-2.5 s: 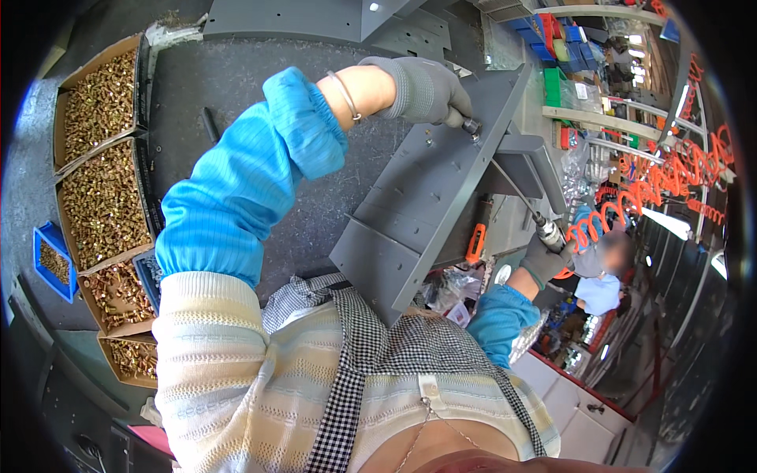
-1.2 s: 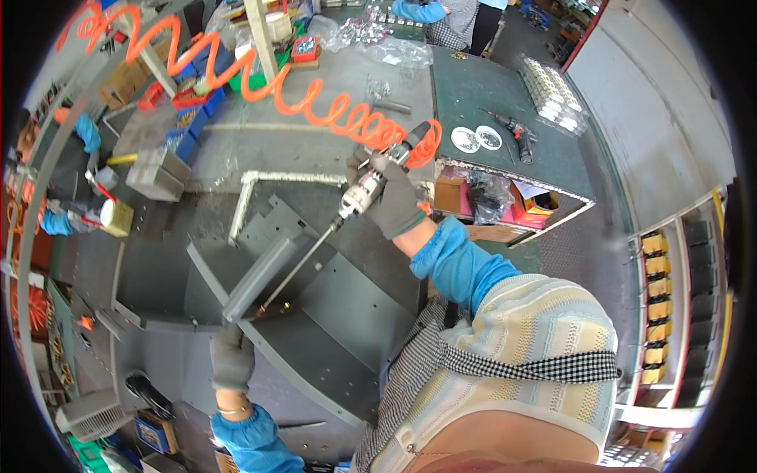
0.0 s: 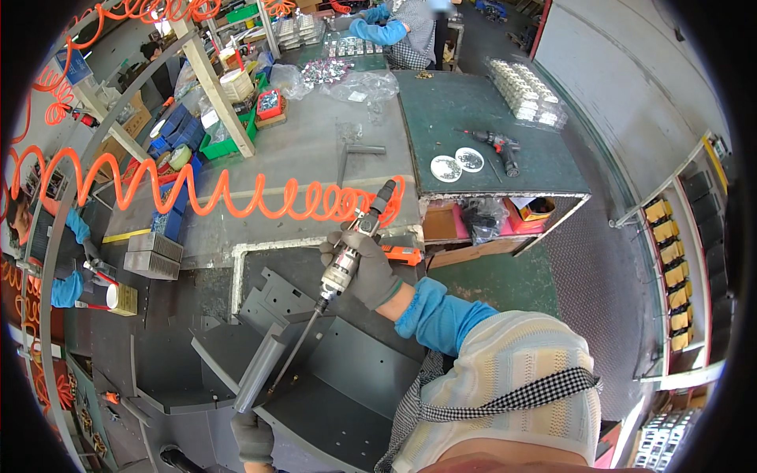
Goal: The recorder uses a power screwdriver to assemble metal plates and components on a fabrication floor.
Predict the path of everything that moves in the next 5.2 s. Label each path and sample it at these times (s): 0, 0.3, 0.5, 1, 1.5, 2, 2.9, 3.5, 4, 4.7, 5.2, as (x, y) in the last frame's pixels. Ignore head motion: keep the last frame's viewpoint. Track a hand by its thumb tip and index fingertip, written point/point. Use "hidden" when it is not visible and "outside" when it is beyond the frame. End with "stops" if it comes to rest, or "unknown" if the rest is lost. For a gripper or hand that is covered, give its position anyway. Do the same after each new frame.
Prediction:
silver pneumatic screwdriver with orange coiled hose: (347, 260) (344, 262) (337, 257) (307, 229) (348, 234) (343, 236) (352, 242) (352, 245) (358, 248) (350, 249) (340, 243)
left hand: (256, 415)/(260, 415) (257, 416)/(262, 414) (257, 417)/(263, 414) (263, 407)/(268, 406) (264, 389)/(264, 379) (271, 390)/(270, 381) unknown
right hand: (348, 239)/(341, 242) (350, 236)/(340, 235) (336, 231)/(328, 231) (304, 204)/(301, 199) (353, 199)/(342, 205) (348, 202)/(338, 201) (353, 211)/(343, 206) (353, 213)/(343, 214) (358, 220)/(349, 221) (350, 221)/(341, 223) (340, 215)/(330, 222)

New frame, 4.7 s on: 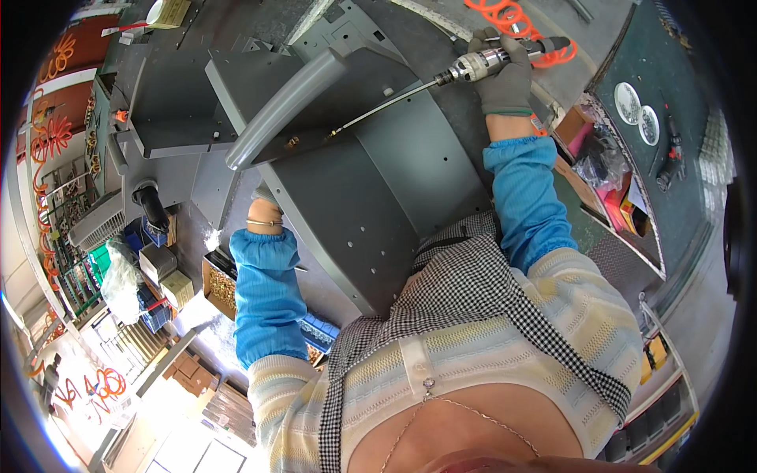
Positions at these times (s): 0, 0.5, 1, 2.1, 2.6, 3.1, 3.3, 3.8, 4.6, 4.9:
silver pneumatic screwdriver with orange coiled hose: (483, 64) (479, 49) (472, 43) (473, 46) (475, 47) (540, 32) (654, 56) hidden (691, 111) (669, 92)
gray metal plate assembly with handle bar: (347, 171) (347, 171) (347, 171) (347, 171) (347, 171) (347, 171) (347, 171) (347, 171) (346, 186) (301, 188)
black socket wrench: hidden hidden hidden hidden hidden hidden (274, 192) (275, 278) (278, 270) (278, 270)
left hand: (305, 197)/(308, 186) (310, 211)/(315, 200) (305, 241)/(313, 232) (311, 226)/(314, 218) (311, 225)/(312, 217) (295, 166)/(295, 157) (283, 192)/(282, 183) (285, 208)/(274, 195) (341, 275)/(294, 238) (258, 270)/(229, 228)
right hand: (508, 39)/(495, 32) (505, 25)/(485, 20) (495, 22)/(490, 21) (504, 20)/(491, 13) (500, 20)/(491, 12) (582, 25)/outside unknown

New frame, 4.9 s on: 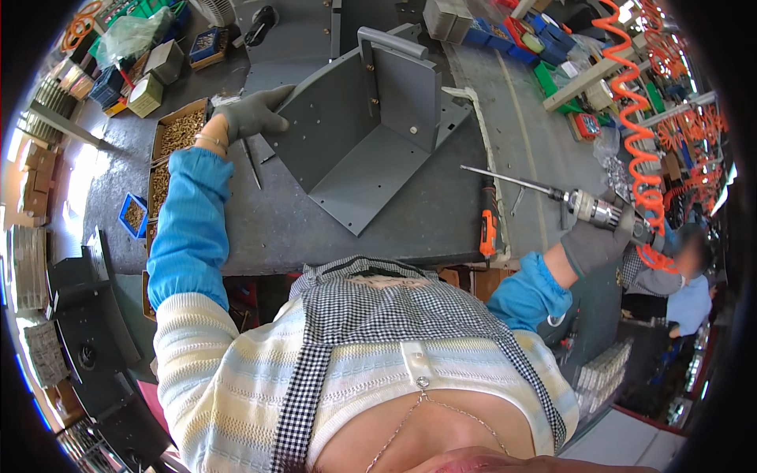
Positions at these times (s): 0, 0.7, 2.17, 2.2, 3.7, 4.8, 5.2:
silver pneumatic screwdriver with orange coiled hose: (595, 210) (619, 114) hidden hidden hidden hidden outside
gray metal plate assembly with handle bar: (361, 132) (383, 123) (368, 131) (370, 130) (394, 182) (382, 143) (358, 118)
left hand: (284, 128)/(299, 93) (337, 98)/(326, 88) (319, 124)/(307, 114) (314, 131)/(303, 117) (350, 257)/(364, 235) (320, 180)/(335, 159) (297, 99)/(303, 80)
right hand: (631, 213)/(634, 200) (650, 121)/(652, 113) (526, 21)/(532, 10) (512, 35)/(511, 18) (451, 267)/(448, 237) (463, 161)/(461, 124) (413, 70)/(407, 54)

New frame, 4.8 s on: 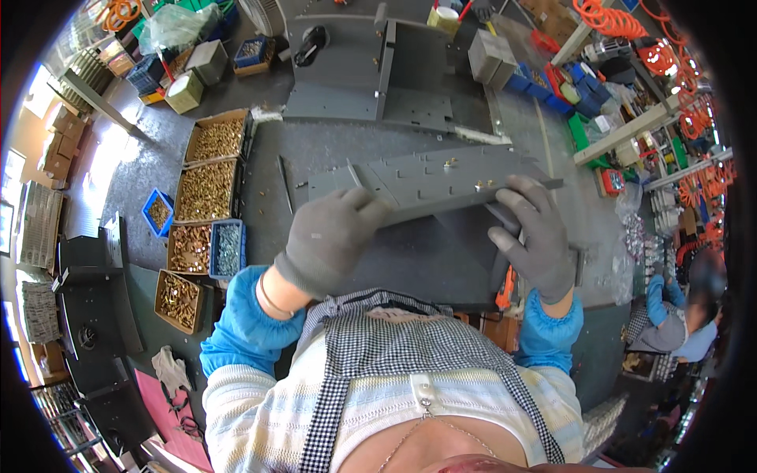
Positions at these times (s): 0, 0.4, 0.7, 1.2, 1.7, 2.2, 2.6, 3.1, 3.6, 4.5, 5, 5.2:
gray metal plate assembly with handle bar: (426, 195) (405, 163) (412, 166) (435, 153) (441, 146) (443, 155) stops
black socket wrench: (302, 184) (302, 184) (302, 184) (302, 184) (302, 184) (306, 157) (282, 166) stops
orange and black cordless driver: (507, 286) (507, 286) (507, 286) (507, 286) (507, 286) (507, 286) (507, 286) (507, 286) (503, 270) (549, 302) stops
left hand: (365, 228)/(383, 211) (350, 136)/(357, 116) (369, 122)/(371, 108) (291, 39)/(291, 43) (313, 112)/(309, 110) (307, 162)/(301, 153) (303, 42)/(306, 51) (307, 43)/(302, 57) (295, 45)/(289, 60) (304, 50)/(299, 61) (322, 155)/(332, 158) (352, 191)/(377, 195)
right hand: (502, 230)/(507, 195) (468, 128)/(463, 110) (466, 111)/(463, 95) (495, 104)/(493, 90) (504, 98)/(499, 86) (505, 108)/(509, 90) (495, 105)/(494, 95) (560, 151)/(565, 150) (505, 260)/(517, 258) (533, 225)/(534, 221) (529, 202)/(529, 193) (402, 196)/(391, 194)

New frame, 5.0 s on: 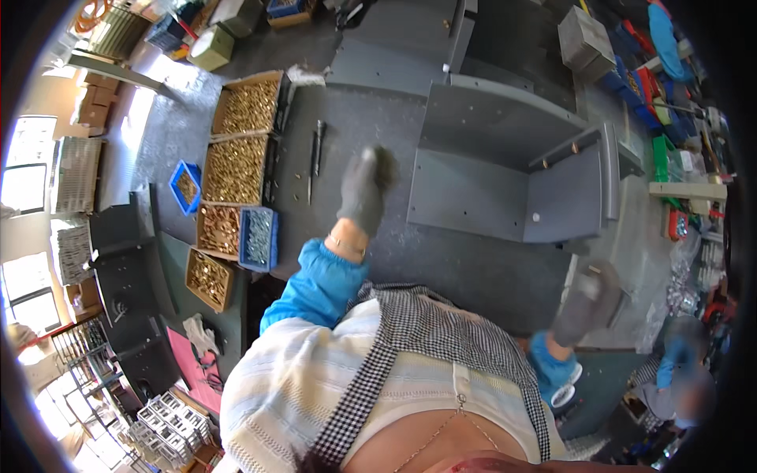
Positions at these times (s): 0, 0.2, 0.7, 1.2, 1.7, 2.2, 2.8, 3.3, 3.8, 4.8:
gray metal plate assembly with handle bar: (509, 166) (509, 166) (509, 166) (509, 166) (536, 175) (579, 207) (574, 212) (574, 205) (578, 208) (590, 196)
gray metal plate assembly with black cylinder: (432, 41) (432, 41) (432, 41) (432, 41) (432, 41) (432, 41) (436, 36) (428, 65) (346, 150) (373, 256)
left hand: (362, 149)/(376, 148) (395, 204)/(425, 210) (404, 230)/(416, 226) (260, 84)/(256, 82) (413, 77)/(405, 59) (359, 100)/(368, 91) outside/(366, 6) (360, 30)/(363, 40) (246, 156)/(260, 157) (322, 339)/(321, 312)
right hand: (593, 279)/(597, 263) (453, 234)/(440, 227) (427, 248)/(433, 233) (602, 192)/(627, 165) (622, 196)/(639, 177) (652, 236)/(660, 222) (654, 234)/(663, 220) (653, 229)/(662, 214) (649, 223)/(654, 206) (664, 193)/(665, 177)

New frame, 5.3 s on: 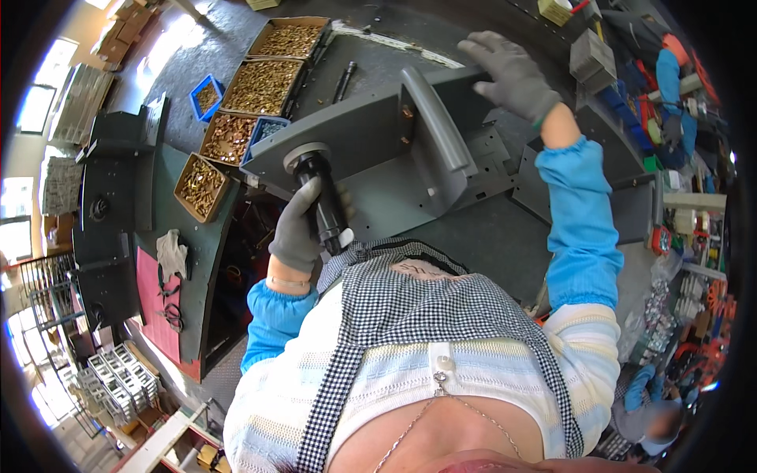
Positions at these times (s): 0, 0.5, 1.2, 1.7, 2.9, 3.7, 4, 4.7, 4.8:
silver pneumatic screwdriver with orange coiled hose: (704, 111) (704, 111) (704, 111) (704, 111) (702, 114) hidden outside (388, 109) (393, 100)
gray metal plate assembly with black cylinder: (384, 154) (405, 143) (418, 160) (411, 155) (427, 158) (337, 179) stops
left hand: (315, 185)/(335, 181) (346, 182)/(349, 152) (344, 217)/(341, 199) (281, 196)/(297, 187) (298, 177)/(307, 169) (299, 129)/(273, 98) (491, 135)/(607, 144) (465, 7)/outside (536, 3)/outside
right hand: (479, 77)/(466, 44) (522, 108)/(522, 93) (504, 215)/(503, 213) (643, 144)/(656, 134) (686, 115)/(694, 122) unknown

